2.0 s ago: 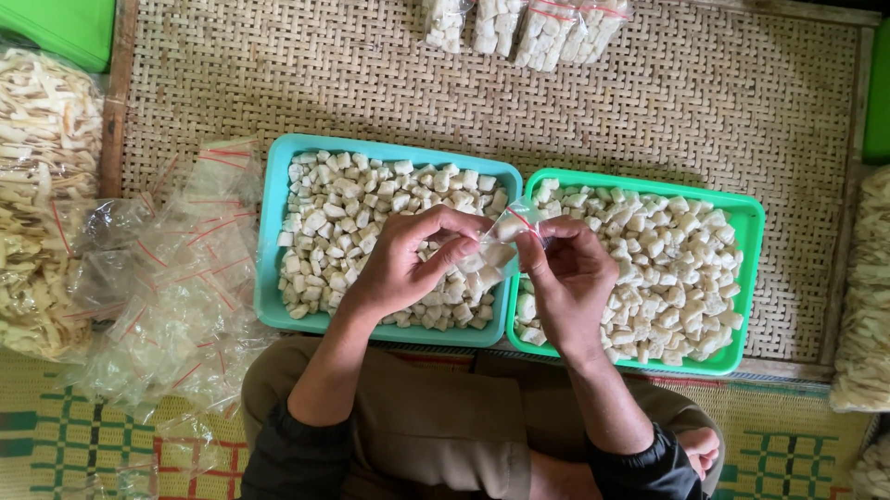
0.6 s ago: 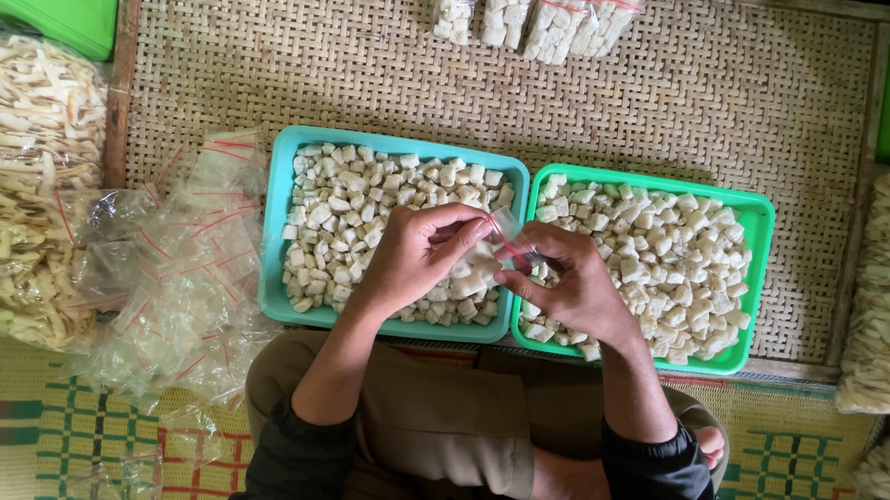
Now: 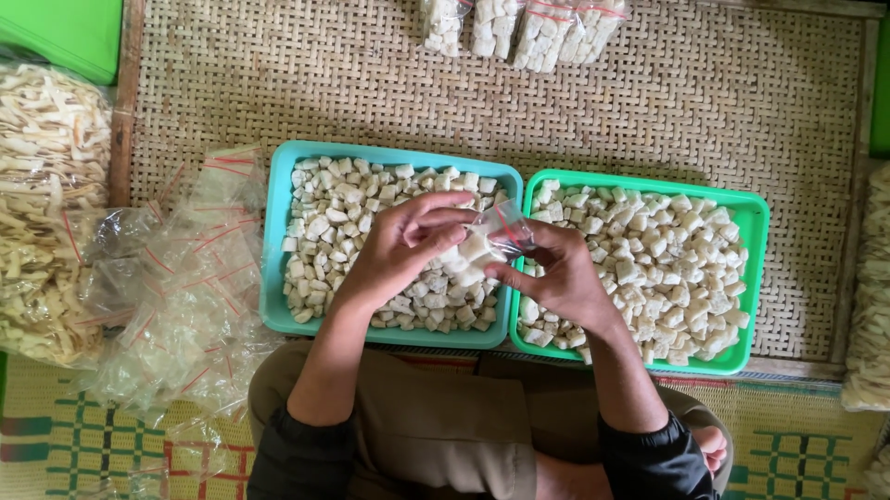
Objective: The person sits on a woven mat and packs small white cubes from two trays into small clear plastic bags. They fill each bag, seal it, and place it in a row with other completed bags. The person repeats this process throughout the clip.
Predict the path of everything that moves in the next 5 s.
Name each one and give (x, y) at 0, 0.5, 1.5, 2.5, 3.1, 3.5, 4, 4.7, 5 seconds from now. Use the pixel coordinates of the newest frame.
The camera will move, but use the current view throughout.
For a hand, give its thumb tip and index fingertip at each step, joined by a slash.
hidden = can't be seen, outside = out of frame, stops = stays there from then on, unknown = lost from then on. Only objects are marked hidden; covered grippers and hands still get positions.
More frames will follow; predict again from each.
small clear zip bag of white cubes: (483, 244) (483, 244) (398, 193) (444, 203) (484, 232) (479, 233) (479, 227) (486, 228) (489, 232)
small white cube: hidden hidden hidden (525, 208) (511, 226) hidden hidden hidden hidden
left hand: (464, 231)/(473, 196) (467, 237)/(476, 235) (355, 161)/(380, 166) (415, 172)/(427, 175) (461, 196)/(474, 205) (454, 190)/(469, 199) (490, 219)/(493, 196) (477, 207)/(489, 189) (470, 205)/(486, 188)
right hand: (490, 278)/(492, 241) (487, 271)/(485, 242) (512, 221)/(517, 200) (524, 222)/(531, 209) (513, 238)/(524, 223) (499, 237)/(509, 224) (505, 228)/(518, 230) (512, 227)/(504, 222) (514, 233)/(497, 226)

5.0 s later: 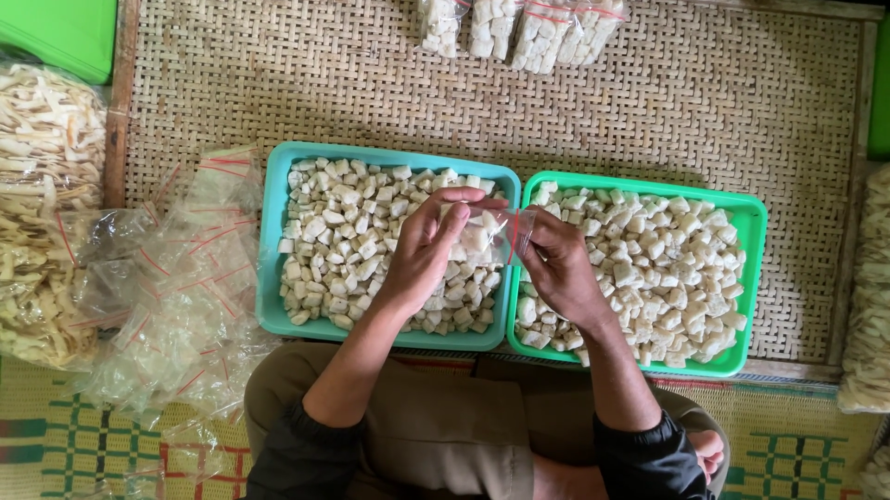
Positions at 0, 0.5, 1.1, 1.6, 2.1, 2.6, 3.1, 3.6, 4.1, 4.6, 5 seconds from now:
small clear zip bag of white cubes: (487, 235) (487, 229) (492, 234) (482, 234) (401, 180) (382, 177) (436, 200) (477, 225) (472, 220) (483, 238) (486, 233)
small white cube: hidden hidden hidden hidden hidden hidden (494, 214) (521, 210) (523, 221) (505, 230) (492, 233)
left hand: (468, 208)/(484, 191) (492, 244)/(493, 200) (484, 233)/(493, 215) (463, 202)/(487, 204) (369, 154)/(393, 163) (338, 156)/(375, 159) (408, 169)/(433, 178) (458, 191)/(471, 198) (463, 188)/(476, 191) (487, 212)/(493, 212) (478, 204)/(487, 206)
right hand: (512, 236)/(495, 229) (520, 226)/(510, 218) (519, 225)/(514, 221) (516, 240)/(488, 224) (523, 221)/(520, 204) (475, 231)/(469, 213) (494, 224)/(500, 216) (526, 224)/(531, 221) (525, 233)/(536, 226) (507, 247)/(514, 235) (500, 263)/(505, 238)

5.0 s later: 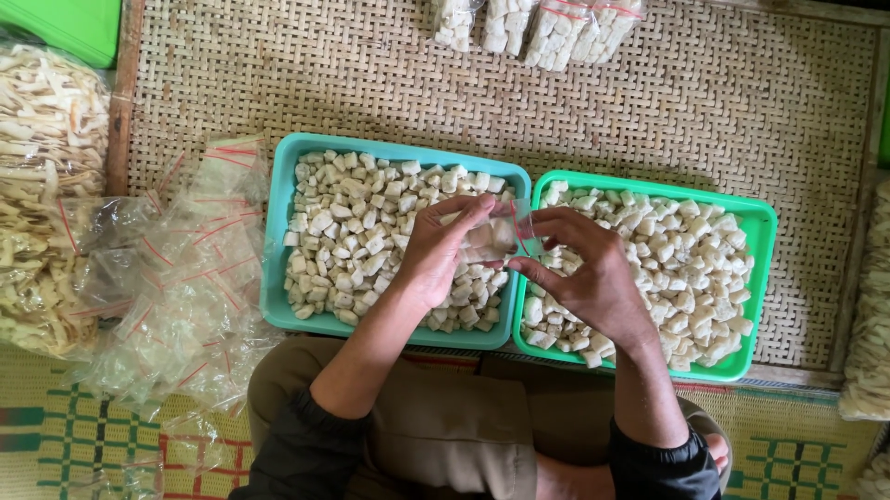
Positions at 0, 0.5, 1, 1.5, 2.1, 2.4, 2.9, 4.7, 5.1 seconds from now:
small clear zip bag of white cubes: (496, 232) (492, 224) (491, 247) (496, 231) (480, 240) (458, 226) (416, 36) outside outside
small white cube: (503, 232) (491, 218) hidden hidden hidden hidden hidden hidden hidden
left hand: (489, 202)/(498, 204) (522, 239)/(517, 211) (506, 232)/(511, 228) (499, 215)/(504, 214) (481, 210)/(485, 220) (468, 198)/(472, 217) (399, 158)/(414, 174) (339, 212)/(341, 197) (255, 297)/(236, 279)
right hand: (512, 263)/(518, 238) (525, 233)/(536, 219) (516, 235)/(528, 202) (529, 218)/(546, 192) (500, 220)/(503, 212) (483, 206)/(485, 194) (432, 32)/(431, 29) unknown

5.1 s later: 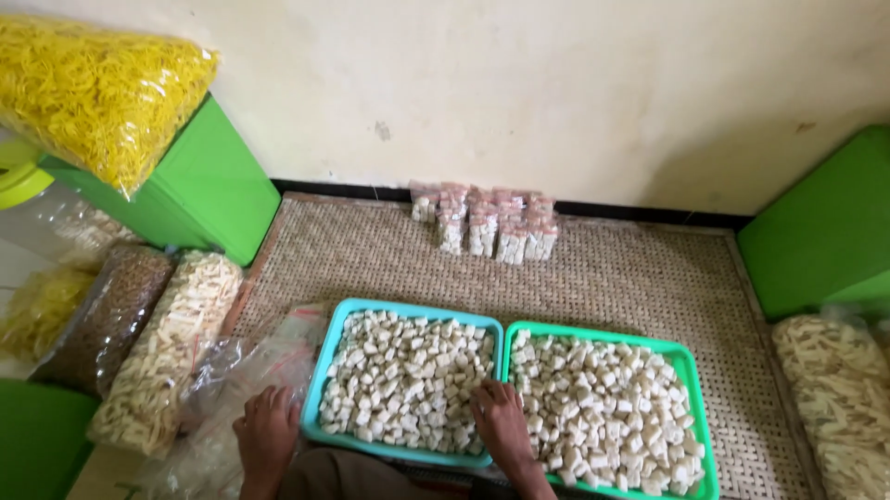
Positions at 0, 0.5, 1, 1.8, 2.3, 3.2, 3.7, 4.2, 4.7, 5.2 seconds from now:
small clear zip bag with red stripe: hidden hidden (298, 354) (457, 348) (463, 353) (453, 358) (439, 318) (424, 325) (437, 340) (452, 355)
left hand: (297, 407)/(287, 392) (279, 391)/(277, 393) (293, 366)/(287, 358) (440, 342)/(446, 347) (450, 352)/(439, 338) (439, 355)/(452, 347) (425, 321)/(430, 312) (422, 319)/(425, 306) (436, 329)/(439, 326) (454, 348)/(454, 343)
right hand: (473, 406)/(475, 393) (473, 396)/(475, 381) (474, 398)/(472, 379) (486, 357)/(472, 358) (481, 366)/(479, 364) (465, 363)/(468, 362) (475, 369)/(468, 356) (460, 365)/(456, 354) (472, 359)/(472, 347) (462, 362)/(464, 351)

